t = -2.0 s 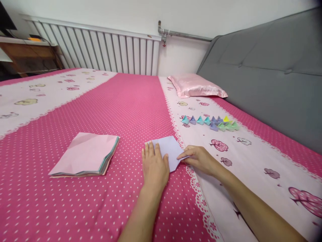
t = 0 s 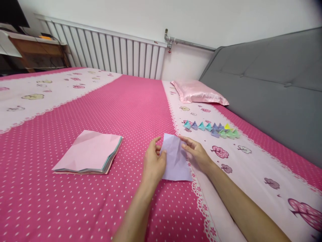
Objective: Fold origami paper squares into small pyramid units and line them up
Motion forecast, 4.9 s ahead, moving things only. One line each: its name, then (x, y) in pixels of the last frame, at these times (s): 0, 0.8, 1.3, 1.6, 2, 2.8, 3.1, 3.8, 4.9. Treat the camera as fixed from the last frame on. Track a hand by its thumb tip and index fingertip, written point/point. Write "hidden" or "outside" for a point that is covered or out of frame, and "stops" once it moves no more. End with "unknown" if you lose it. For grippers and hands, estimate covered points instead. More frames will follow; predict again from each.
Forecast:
lavender origami paper square: (175, 159) (170, 156) (174, 165) (174, 165) (168, 164) (168, 164) (168, 164) (168, 164) (172, 166)
left hand: (164, 150)/(161, 137) (154, 138)/(151, 132) (169, 152)/(168, 144) (170, 159)/(167, 148) (168, 165)/(166, 149) (156, 155)/(147, 145) (142, 154)/(137, 143) (169, 163)/(168, 151) (155, 157)/(160, 153)
right hand: (182, 144)/(179, 136) (175, 153)/(174, 148) (175, 163)/(171, 157) (180, 148)/(186, 133) (161, 168)/(162, 149) (168, 160)/(175, 144) (178, 152)/(183, 141) (165, 167)/(165, 149) (182, 151)/(177, 147)

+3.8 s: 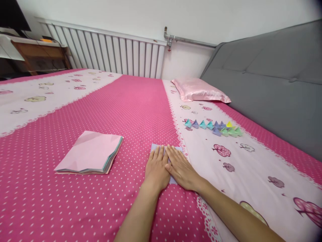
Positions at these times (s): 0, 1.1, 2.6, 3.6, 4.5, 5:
left hand: (170, 163)/(169, 150) (155, 157)/(160, 152) (173, 163)/(168, 149) (166, 159)/(158, 147) (166, 158)/(156, 146) (148, 153)/(150, 146)
right hand: (166, 166)/(165, 148) (182, 150)/(177, 146) (174, 155)/(171, 142) (170, 163)/(171, 147) unknown

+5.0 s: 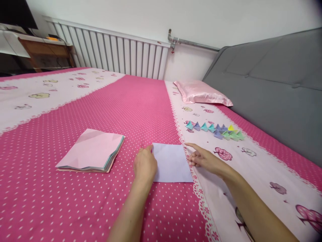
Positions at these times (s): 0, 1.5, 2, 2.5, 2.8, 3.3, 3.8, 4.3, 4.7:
lavender origami paper square: (171, 163) (173, 159) (179, 142) (176, 140) (178, 143) outside hidden hidden hidden
left hand: (149, 153)/(152, 146) (164, 156)/(170, 147) (162, 138)/(171, 143) (169, 145)/(168, 148) (169, 145)/(166, 148) (145, 230)/(137, 196) unknown
right hand: (192, 157)/(185, 144) (183, 159)/(181, 154) (188, 145)/(185, 148) (186, 145)/(185, 148) (187, 149)/(190, 150) (183, 229)/(185, 219) outside outside outside

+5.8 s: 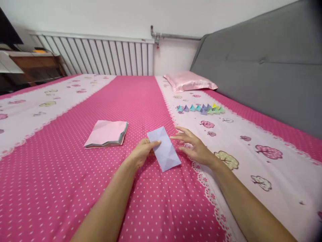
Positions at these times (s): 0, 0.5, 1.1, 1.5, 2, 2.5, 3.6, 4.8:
lavender origami paper square: (164, 149) (169, 154) (173, 138) (172, 140) (180, 155) (179, 151) (180, 149) (176, 137)
left hand: (163, 142)/(164, 142) (169, 146)/(171, 145) (174, 151)/(177, 138) (175, 143)/(177, 143) (179, 155)/(178, 162) (174, 144)/(177, 156) (186, 160)/(185, 161) (174, 147)/(176, 137)
right hand: (179, 146)/(171, 138) (176, 154)/(170, 151) (177, 144)/(174, 144) (176, 144)/(177, 144) (176, 145)/(176, 145) (182, 138)/(182, 141) (186, 136)/(186, 140) (180, 143)/(178, 142)

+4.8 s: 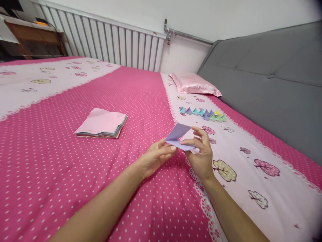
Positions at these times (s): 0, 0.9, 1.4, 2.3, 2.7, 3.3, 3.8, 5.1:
lavender origami paper square: (179, 138) (165, 136) (169, 135) (167, 132) (183, 151) (172, 137) (173, 137) (174, 135)
left hand: (178, 149)/(180, 138) (164, 136)/(169, 133) (175, 145)/(178, 139) (168, 140)/(166, 145) (167, 146)/(178, 140) (166, 138)/(166, 130) (169, 140)/(169, 131) (174, 146)/(161, 126)
right hand: (183, 145)/(181, 143) (175, 151)/(173, 145) (178, 146)/(186, 141) (180, 143)/(180, 141) (183, 143)/(182, 137) (178, 148)/(178, 135) (179, 152)/(171, 141) (184, 141)/(191, 136)

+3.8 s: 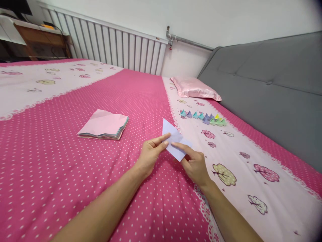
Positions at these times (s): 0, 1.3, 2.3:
lavender origami paper square: (175, 140) (175, 138) (168, 139)
left hand: (170, 142)/(171, 134) (175, 148)/(162, 129) (161, 135)/(163, 140)
right hand: (180, 155)/(172, 144) (186, 144)/(192, 140) (180, 149)/(175, 147)

